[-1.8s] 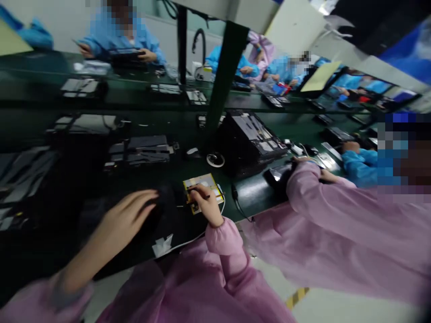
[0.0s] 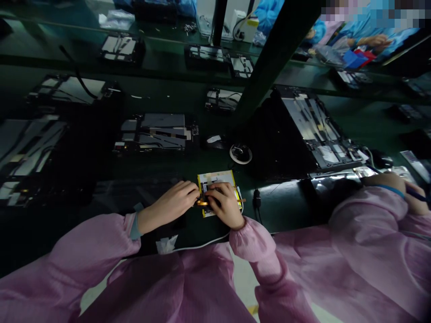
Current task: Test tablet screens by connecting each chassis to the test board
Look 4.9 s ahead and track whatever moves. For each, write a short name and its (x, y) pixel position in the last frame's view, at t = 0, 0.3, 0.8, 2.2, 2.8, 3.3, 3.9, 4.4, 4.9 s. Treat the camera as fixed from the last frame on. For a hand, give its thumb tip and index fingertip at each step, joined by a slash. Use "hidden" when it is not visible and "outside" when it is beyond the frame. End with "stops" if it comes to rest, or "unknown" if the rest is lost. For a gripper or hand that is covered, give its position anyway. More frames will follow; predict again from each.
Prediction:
yellow-edged test board: (218, 193) (218, 193) (218, 193) (222, 205) (222, 200) stops
left hand: (194, 199)/(195, 201) (195, 199)/(196, 201) (195, 199)/(197, 200) (198, 219)/(198, 221) (199, 215)/(199, 218) stops
right hand: (210, 196)/(204, 195) (210, 198)/(204, 195) (206, 205)/(201, 200) (209, 214)/(204, 215) (206, 215)/(202, 218) stops

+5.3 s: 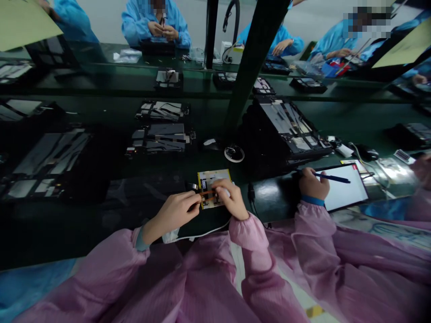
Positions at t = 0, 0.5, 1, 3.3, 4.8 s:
black tablet screen chassis: (145, 201) (145, 201) (155, 196) hidden (166, 186)
left hand: (197, 203)/(199, 207) (164, 206)/(167, 191) (102, 201)/(102, 189) unknown
right hand: (216, 187)/(210, 189) (219, 181)/(214, 178) (199, 202)/(190, 194) (212, 216)/(212, 205) (196, 212)/(189, 200)

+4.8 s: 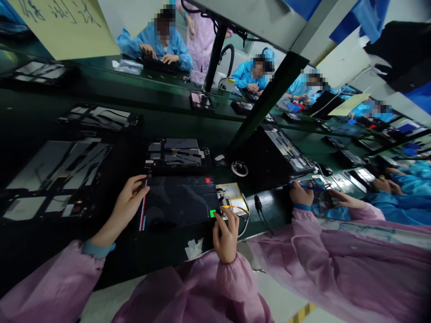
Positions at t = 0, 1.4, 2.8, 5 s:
white cable: (243, 231) (243, 231) (228, 239) (229, 240)
left hand: (150, 186)/(146, 177) (148, 185)/(146, 176) (152, 186)/(143, 170) (143, 192)/(142, 187)
right hand: (220, 224)/(214, 214) (192, 219)/(190, 204) (246, 194)/(243, 191) (266, 245)/(263, 249)

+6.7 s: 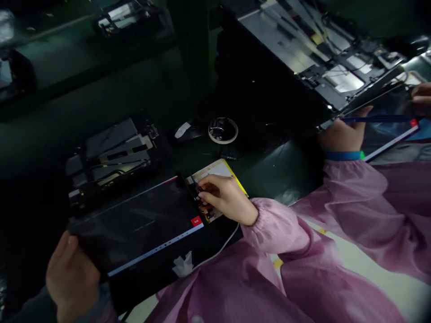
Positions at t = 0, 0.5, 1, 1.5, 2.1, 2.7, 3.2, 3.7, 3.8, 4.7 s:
black tablet screen chassis: hidden hidden hidden (141, 220) (133, 231) (127, 234) (130, 234) (138, 224) (138, 225) (124, 238)
right hand: (200, 194)/(198, 190) (197, 194)/(199, 191) (197, 197)/(197, 188) (191, 203)/(192, 191) (125, 295)/(110, 287) (133, 284)/(112, 280) (132, 281)/(115, 272) (194, 197)/(186, 192) (196, 196)/(188, 192) (70, 218)/(74, 211)

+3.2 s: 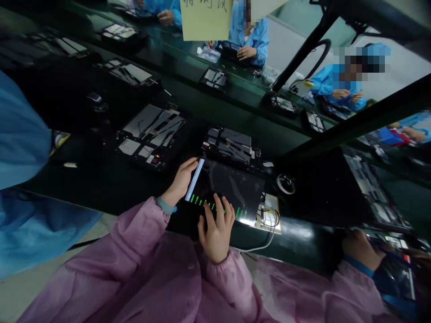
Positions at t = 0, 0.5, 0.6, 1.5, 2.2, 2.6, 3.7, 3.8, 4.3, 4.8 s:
black tablet screen chassis: (226, 192) (219, 189) (219, 189) (219, 187) (225, 188) (225, 190) (210, 191) (210, 190) (205, 188) (200, 186)
clear protective film: hidden hidden hidden (209, 158) (283, 216) (302, 229) hidden hidden hidden hidden
left hand: (201, 162)/(200, 159) (200, 164)/(198, 160) (201, 165)/(199, 160) (200, 164)/(201, 160) (204, 169)/(203, 164) (203, 170)/(202, 166) (198, 164)/(196, 164) (198, 164)/(196, 164) unknown
right hand: (204, 218)/(202, 204) (265, 206)/(263, 200) (265, 206)/(262, 200) (210, 158)/(208, 156) (320, 227)/(319, 224) (347, 234)/(351, 233) (270, 208)/(266, 202) (270, 208)/(266, 202) (281, 223)/(271, 214) (271, 213)/(267, 205)

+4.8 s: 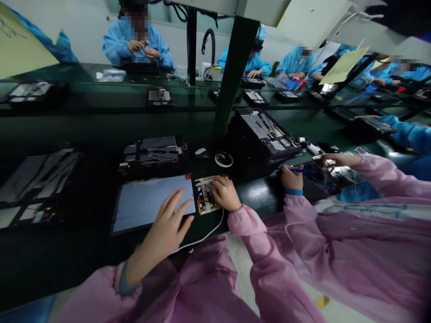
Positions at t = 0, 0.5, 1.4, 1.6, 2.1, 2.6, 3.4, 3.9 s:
white cable: (211, 232) (211, 232) (219, 229) (204, 239) stops
left hand: (188, 216)/(192, 202) (200, 229)/(205, 216) (213, 209)/(215, 210) (215, 214)/(216, 215) (208, 209)/(212, 208) (199, 209)/(207, 197) (189, 192)/(191, 192) (190, 198)/(194, 187)
right hand: (215, 189)/(210, 185) (213, 187)/(208, 183) (238, 200)/(233, 197) (229, 199)/(222, 203) (213, 210)/(209, 214) (219, 209)/(211, 214) (200, 195)/(201, 190) (199, 193)/(200, 190)

